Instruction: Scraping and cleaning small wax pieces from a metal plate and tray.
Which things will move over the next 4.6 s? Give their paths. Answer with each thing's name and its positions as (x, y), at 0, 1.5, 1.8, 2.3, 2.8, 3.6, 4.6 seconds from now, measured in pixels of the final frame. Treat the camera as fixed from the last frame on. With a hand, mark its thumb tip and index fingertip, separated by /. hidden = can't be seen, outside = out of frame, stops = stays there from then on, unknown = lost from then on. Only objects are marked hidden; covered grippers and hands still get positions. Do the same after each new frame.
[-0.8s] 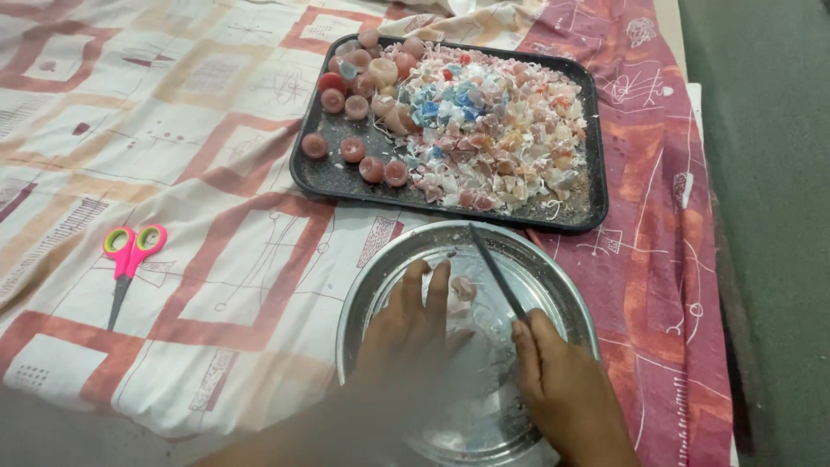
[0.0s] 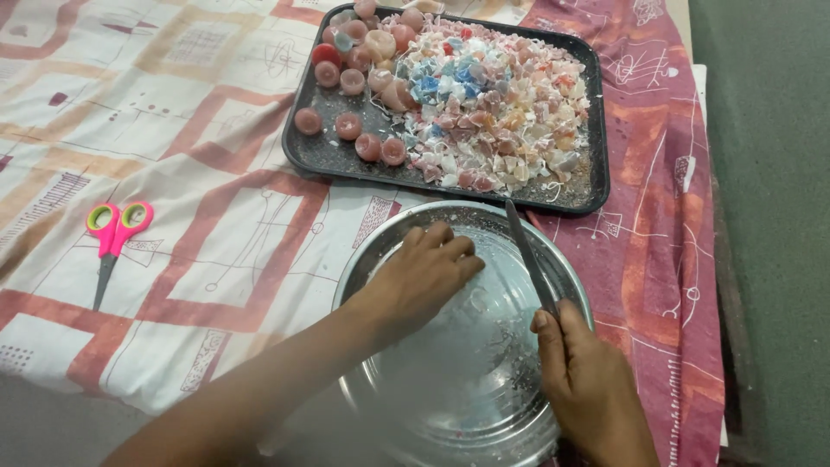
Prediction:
dark-bladed knife: (534, 266) (479, 301) (476, 290) (477, 290) (474, 288) (500, 261) (496, 277)
small pink wax piece: hidden hidden hidden hidden hidden (486, 285) (458, 309)
left hand: (450, 280)/(475, 258) (509, 228)/(489, 226) (551, 234)/(550, 180) (548, 224)/(547, 178) (543, 220)/(554, 180) (481, 294)/(487, 264) (466, 321)/(452, 294)
right hand: (539, 316)/(548, 325) (489, 325)/(497, 319) (492, 323)/(498, 318) (502, 333)/(502, 317) (505, 341)/(502, 316) (512, 300)/(524, 305) (514, 324)/(525, 330)

